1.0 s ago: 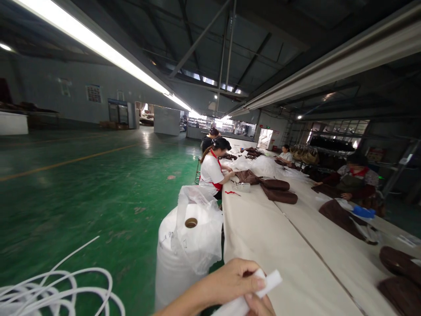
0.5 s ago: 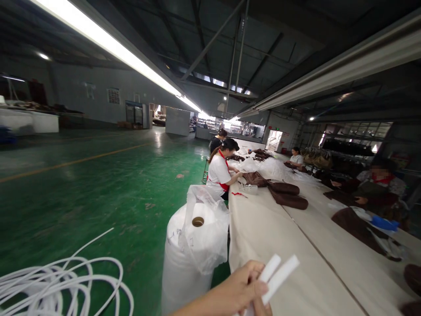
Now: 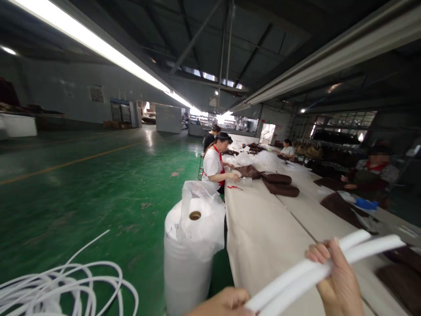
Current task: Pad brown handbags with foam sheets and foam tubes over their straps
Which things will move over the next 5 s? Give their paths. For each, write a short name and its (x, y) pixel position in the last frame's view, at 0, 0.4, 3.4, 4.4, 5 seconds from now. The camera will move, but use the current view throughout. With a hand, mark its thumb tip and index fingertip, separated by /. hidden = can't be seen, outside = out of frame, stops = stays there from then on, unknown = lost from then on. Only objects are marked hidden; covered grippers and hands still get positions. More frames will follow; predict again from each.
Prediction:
long white foam tube: (270, 291) outside (226, 290) outside outside
bunch of short white foam tubes: (322, 270) (346, 285) (318, 268) (320, 274) (324, 269)
left hand: (256, 309)/outside outside unknown
right hand: (331, 236)/(334, 251) (353, 247)/(354, 266) (318, 243)/(316, 246) (317, 246)/(318, 249) (328, 252)/(328, 254)

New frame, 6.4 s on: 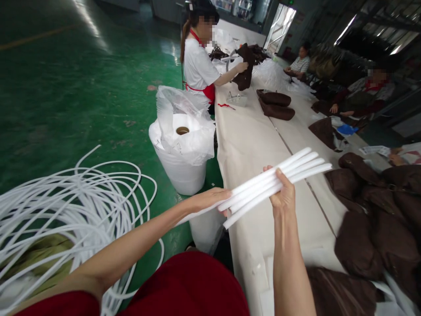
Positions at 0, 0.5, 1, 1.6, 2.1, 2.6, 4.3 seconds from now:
long white foam tube: (201, 212) (202, 213) (202, 215) (220, 225) (202, 227) (168, 219) (182, 216)
bunch of short white foam tubes: (276, 182) (289, 199) (316, 233) (301, 235) stops
bunch of short white foam tubes: hidden hidden hidden (239, 221) (272, 182) (302, 220) (283, 211)
right hand: (274, 169)/(275, 169) (306, 191)/(301, 193) (327, 212)/(319, 209) (247, 189)/(239, 188) (290, 161)/(282, 162) (324, 203)/(312, 203) (295, 193)/(294, 194)

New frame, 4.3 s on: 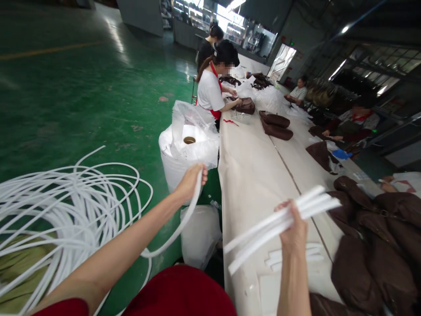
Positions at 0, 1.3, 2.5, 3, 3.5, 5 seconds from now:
long white foam tube: (184, 221) (193, 222) (211, 225) (191, 229) (184, 180) (126, 212)
bunch of short white foam tubes: (280, 224) (277, 208) (292, 259) stops
bunch of short white foam tubes: hidden hidden (239, 221) (267, 185) (263, 215) (297, 210)
left hand: (215, 161)/(217, 168) (206, 182)/(201, 189) (258, 173)/(259, 176) (219, 219)/(217, 228) (195, 160)/(198, 169) (153, 167)/(154, 175)
right hand: (291, 208)/(290, 208) (304, 199)/(305, 205) (250, 190)/(244, 197) (281, 160)/(276, 172) (274, 203)/(273, 205) (307, 190)/(303, 194)

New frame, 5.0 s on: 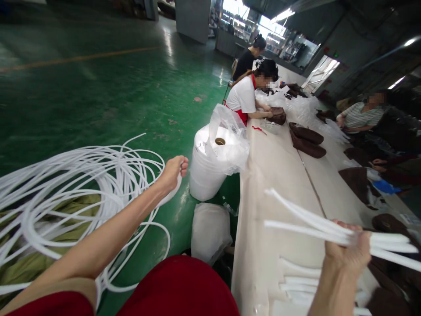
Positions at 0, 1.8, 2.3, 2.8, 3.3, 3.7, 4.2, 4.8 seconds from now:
long white foam tube: (172, 191) (227, 220) (238, 245) (220, 232) (232, 228) (261, 233) (235, 236) (184, 233)
bunch of short white foam tubes: (335, 233) (382, 254) (366, 273) (361, 261) (356, 310) stops
bunch of short white foam tubes: hidden hidden hidden hidden outside (279, 242) (300, 216) (302, 225)
left hand: (197, 157)/(197, 165) (237, 157)/(230, 150) (298, 271)/(294, 268) (262, 228)/(254, 231) (257, 186)/(254, 192) (298, 198)/(296, 205) (274, 227)/(268, 238) (236, 198)/(233, 206)
right hand: (351, 215)/(344, 219) (415, 248)/(416, 248) (392, 259)/(390, 257) (367, 247)/(369, 248) outside (281, 221)/(268, 211) (324, 192)/(312, 190) (334, 215)/(322, 213)

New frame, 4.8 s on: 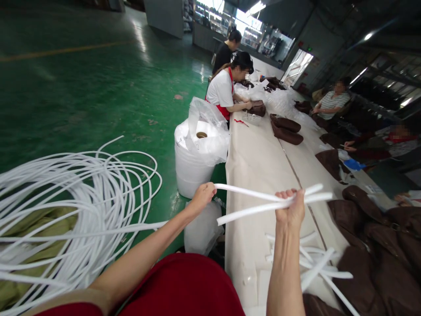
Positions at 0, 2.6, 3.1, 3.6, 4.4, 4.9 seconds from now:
long white foam tube: (164, 225) hidden (193, 210) (177, 185) (202, 190) (196, 200)
bunch of short white foam tubes: hidden (231, 207) (278, 172) (290, 225) (217, 196) (265, 165)
right hand: (301, 189)/(292, 189) (236, 187)/(230, 184) (299, 151)/(293, 160) (301, 199)/(300, 210) (234, 166)/(231, 164) (286, 146)/(278, 151)

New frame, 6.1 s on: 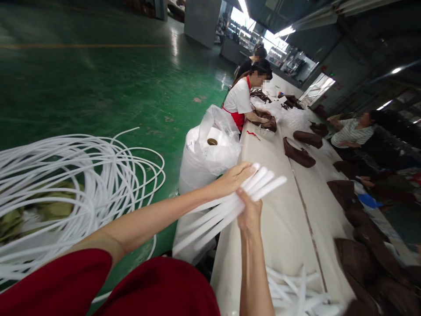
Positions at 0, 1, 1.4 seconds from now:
long white foam tube: (207, 205) (165, 196) (209, 218)
bunch of short white foam tubes: (230, 209) (308, 257) (238, 225)
left hand: (257, 171)/(258, 176) (193, 144)/(191, 152) (262, 172)/(263, 179)
right hand: (241, 188)/(246, 180) (322, 237)/(322, 244) (244, 202)/(245, 195)

